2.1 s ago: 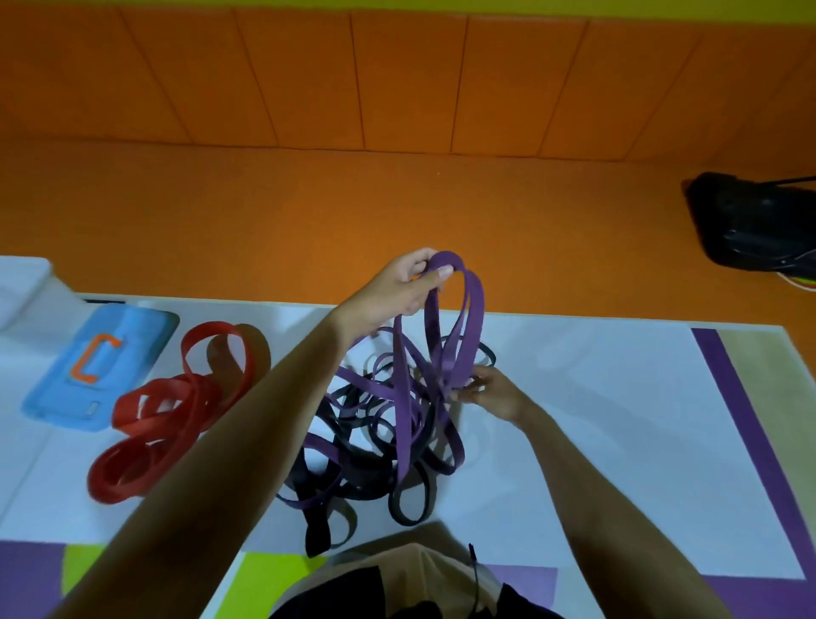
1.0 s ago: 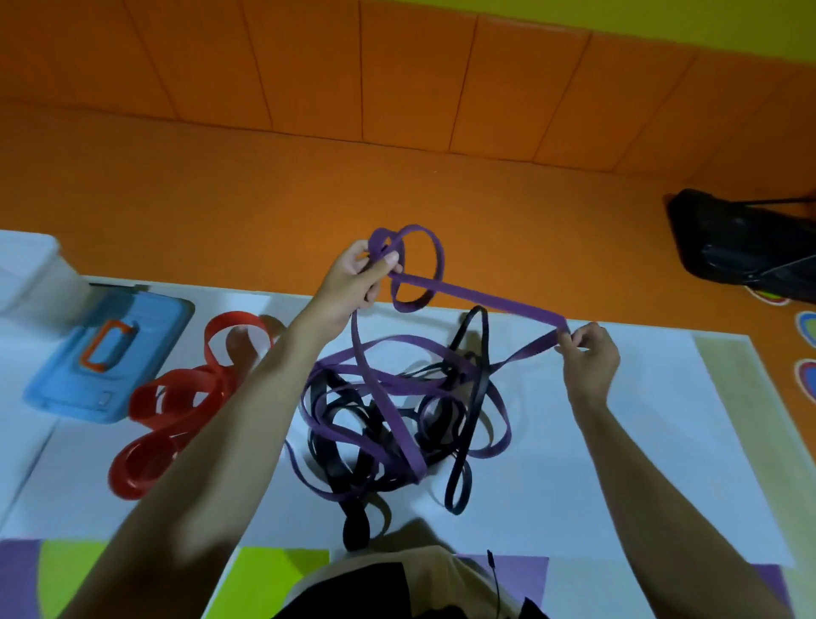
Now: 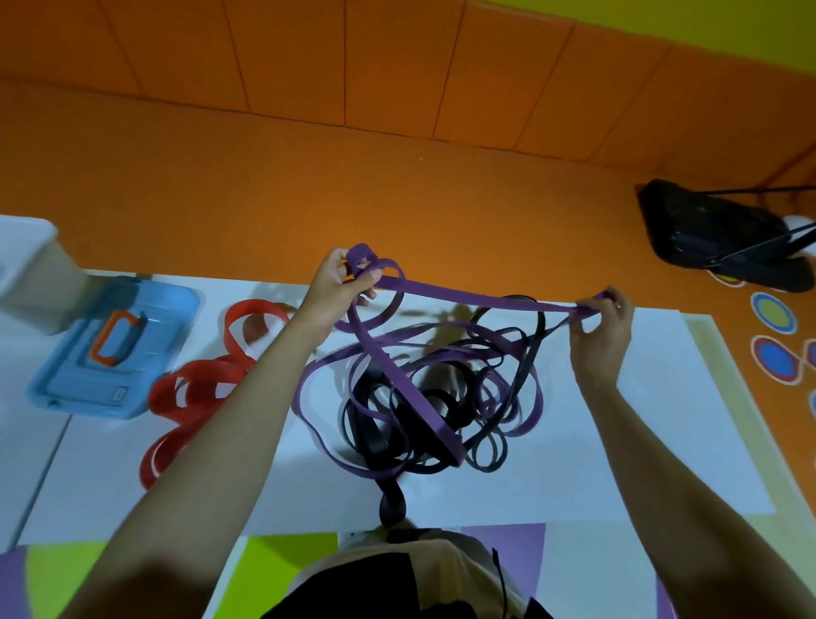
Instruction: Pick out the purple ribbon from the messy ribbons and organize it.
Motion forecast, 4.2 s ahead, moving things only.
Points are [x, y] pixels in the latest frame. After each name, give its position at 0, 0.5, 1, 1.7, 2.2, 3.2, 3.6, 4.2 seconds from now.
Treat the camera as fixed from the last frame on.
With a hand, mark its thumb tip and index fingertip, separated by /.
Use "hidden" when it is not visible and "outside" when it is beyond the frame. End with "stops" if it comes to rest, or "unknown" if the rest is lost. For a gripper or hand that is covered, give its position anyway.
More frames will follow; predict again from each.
purple ribbon: [414, 338] [429, 331] [430, 332] [474, 344] [549, 354] [534, 410] [555, 412] [554, 411]
left hand: [379, 274]/[365, 266] [386, 283]/[382, 272] [380, 280]/[377, 284] [427, 283]/[447, 293] [548, 349]/[555, 365] [331, 426]/[318, 421] [406, 404]/[403, 381] [411, 355]/[415, 350]
right hand: [575, 314]/[580, 307] [604, 313]/[587, 318] [609, 284]/[612, 281] [602, 334]/[610, 320] [550, 333]/[528, 335] [574, 442]/[596, 455] [570, 453]/[576, 453] [619, 463]/[633, 460]

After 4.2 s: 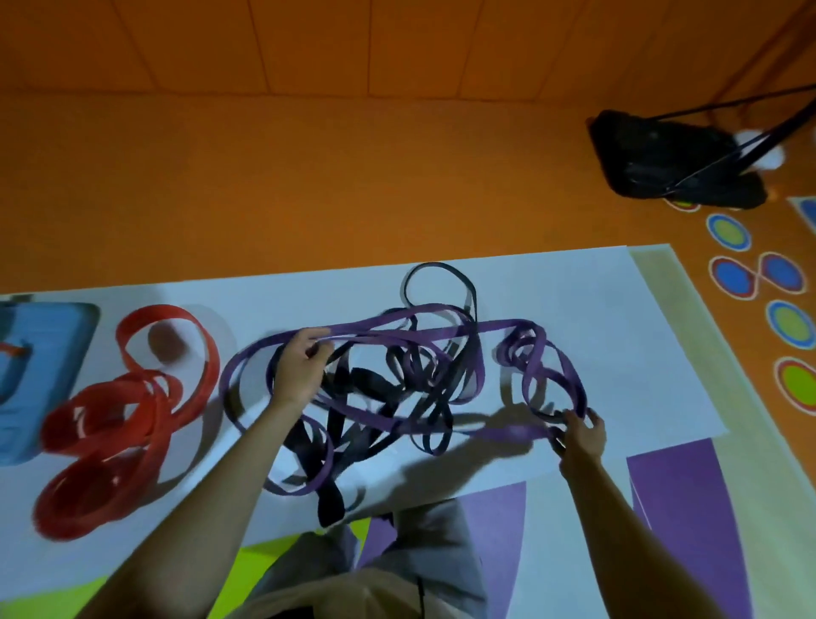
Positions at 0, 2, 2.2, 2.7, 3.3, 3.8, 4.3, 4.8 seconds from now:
purple ribbon: [491, 376] [377, 421] [379, 424] [410, 411] [442, 385] [449, 378] [441, 396] [444, 414]
purple ribbon: hidden [367, 331] [367, 331] [367, 331] [367, 331] [367, 331] [382, 343] [373, 341]
black ribbon bunch: [376, 396] [376, 396] [376, 396] [376, 396] [376, 396] [361, 385] [351, 393] [344, 393]
left hand: [328, 343]/[332, 336] [162, 332]/[172, 339] [166, 332]/[176, 337] [269, 342]/[279, 331] [332, 364]/[338, 344] [307, 386]/[322, 344] [269, 352]/[291, 318] [242, 345]/[262, 326]
right hand: [566, 416]/[581, 410] [527, 408]/[517, 419] [521, 437]/[535, 419] [470, 436]/[476, 416] [495, 398]/[508, 384] [442, 372]/[442, 346] [438, 401]/[447, 394] [382, 423]/[437, 397]

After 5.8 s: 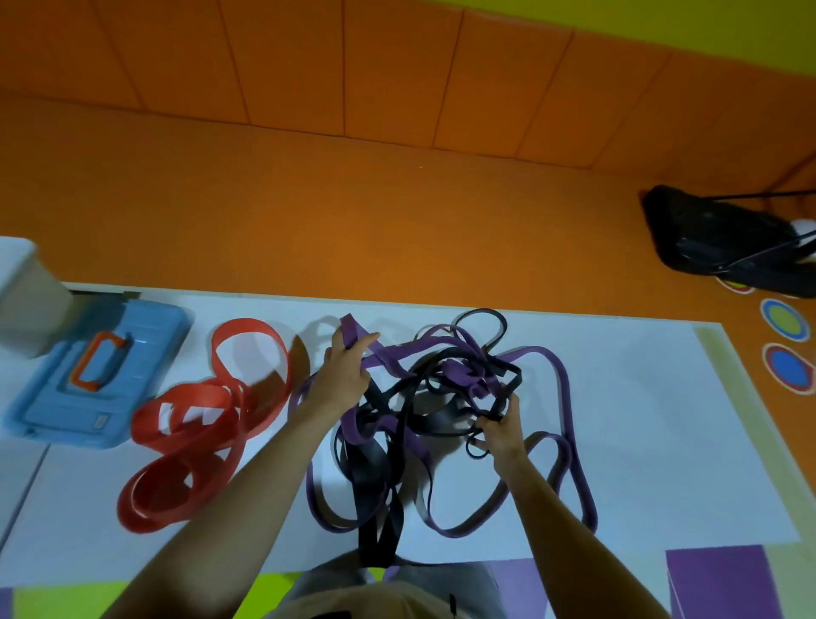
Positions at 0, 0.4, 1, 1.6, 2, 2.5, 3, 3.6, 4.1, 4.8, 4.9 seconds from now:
purple ribbon: [535, 440] [549, 432] [549, 432] [549, 432] [549, 432] [534, 400] [515, 456] [511, 466] [503, 439] [508, 400] [507, 398]
purple ribbon: [453, 370] [449, 372] [443, 371] [429, 362] [398, 350] [370, 347] [384, 353] [385, 371] [376, 372] [368, 371] [368, 371]
black ribbon bunch: [418, 415] [427, 422] [407, 428] [408, 424] [379, 419] [358, 415] [368, 424] [377, 423] [382, 411] [388, 424] [387, 423]
left hand: [357, 370]/[376, 333] [428, 394]/[414, 364] [492, 442]/[490, 444] [445, 404]/[448, 388] [374, 344]/[381, 346] [345, 344]/[336, 341] [356, 352]/[361, 344] [387, 385]/[378, 346] [337, 351]/[341, 340] [372, 368]/[363, 386] [384, 379]/[368, 397]
right hand: [477, 426]/[492, 392] [476, 441]/[490, 407] [473, 417]/[471, 425] [467, 397]/[444, 404] [499, 461]/[504, 388] [454, 398]/[455, 360] [386, 498]/[410, 478] [442, 440]/[448, 454] [487, 408]/[498, 434] [489, 336]/[489, 336] [488, 344]/[486, 343]

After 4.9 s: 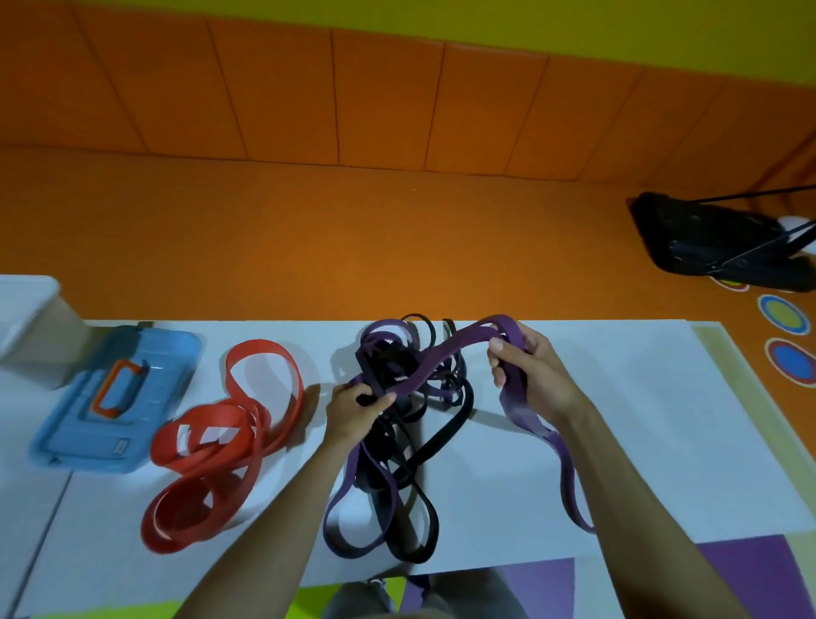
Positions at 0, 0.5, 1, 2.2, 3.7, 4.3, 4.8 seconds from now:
purple ribbon: [510, 389] [529, 413] [513, 435] [540, 449] [532, 455] [544, 434] [544, 443]
purple ribbon: [376, 383] [377, 387] [377, 387] [385, 385] [406, 370] stops
black ribbon bunch: [398, 434] [392, 433] [397, 430] [410, 441] [431, 437] stops
left hand: [394, 388]/[379, 406] [328, 411]/[325, 406] [357, 397]/[350, 398] [393, 390]/[395, 392] [438, 414]/[425, 416] [502, 429]/[493, 420] [429, 396]/[432, 400]
right hand: [489, 343]/[488, 343] [527, 382]/[533, 399] [522, 441]/[531, 449] [463, 411]/[450, 392] [545, 415]/[538, 422] [535, 384]/[533, 396] [562, 401]/[567, 396]

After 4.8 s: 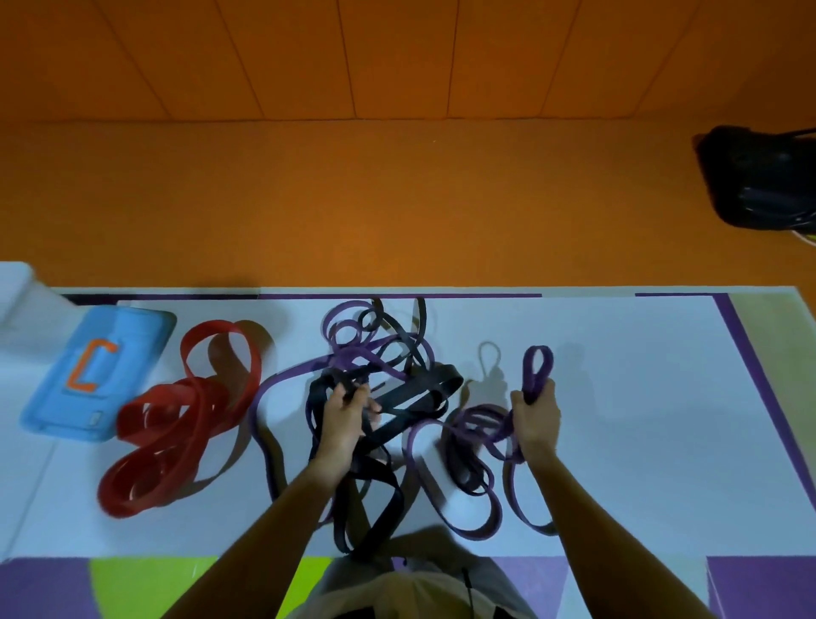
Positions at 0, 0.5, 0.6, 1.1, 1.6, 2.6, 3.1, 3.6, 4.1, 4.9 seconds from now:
purple ribbon: [491, 440] [478, 463] [480, 459] [535, 430] [527, 420] [523, 427] stops
purple ribbon: [344, 355] [344, 355] [344, 355] [344, 355] [341, 362] [279, 389] [219, 375] [210, 355] [188, 239] [587, 373]
black ribbon bunch: [376, 421] [378, 425] [378, 427] [372, 426] [367, 422] [358, 422] [352, 427] [345, 420] [351, 427] [360, 416]
left hand: [365, 387]/[370, 391] [354, 390]/[357, 390] [358, 393]/[362, 395] [332, 408]/[276, 400] [336, 338]/[320, 361] [277, 359]/[285, 334] [212, 330]/[212, 307] [214, 320]/[214, 292] [216, 253]/[210, 208] [610, 369]/[623, 338]
right hand: [518, 396]/[526, 391] [453, 507]/[458, 440] [465, 475]/[466, 437] [549, 441]/[545, 394] [470, 440]/[486, 373] [405, 372]/[407, 369] [406, 442]/[413, 447] [364, 377]/[374, 369] [365, 430]/[371, 405] [603, 449]/[599, 435]

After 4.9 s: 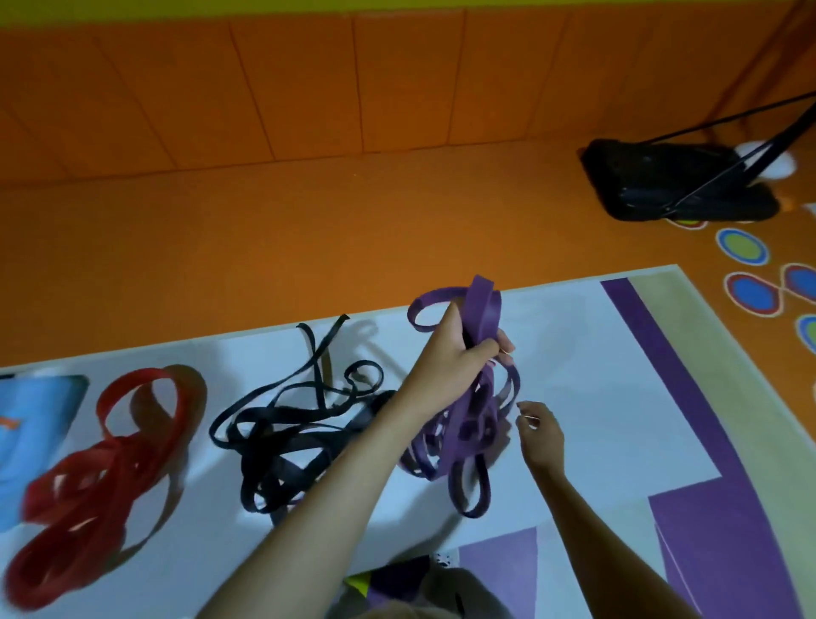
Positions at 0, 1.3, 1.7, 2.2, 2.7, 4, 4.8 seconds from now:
purple ribbon: [462, 447] [482, 430] [492, 430] [376, 377] outside outside outside
purple ribbon: [472, 351] [485, 399] [495, 399] [356, 349] outside outside outside
left hand: [485, 344]/[491, 316] [483, 406]/[465, 373] [492, 392]/[471, 360] [378, 341]/[302, 298] outside outside outside
right hand: [522, 424]/[517, 413] [485, 412]/[488, 408] [493, 404]/[499, 390] [366, 326]/[373, 301] outside outside outside

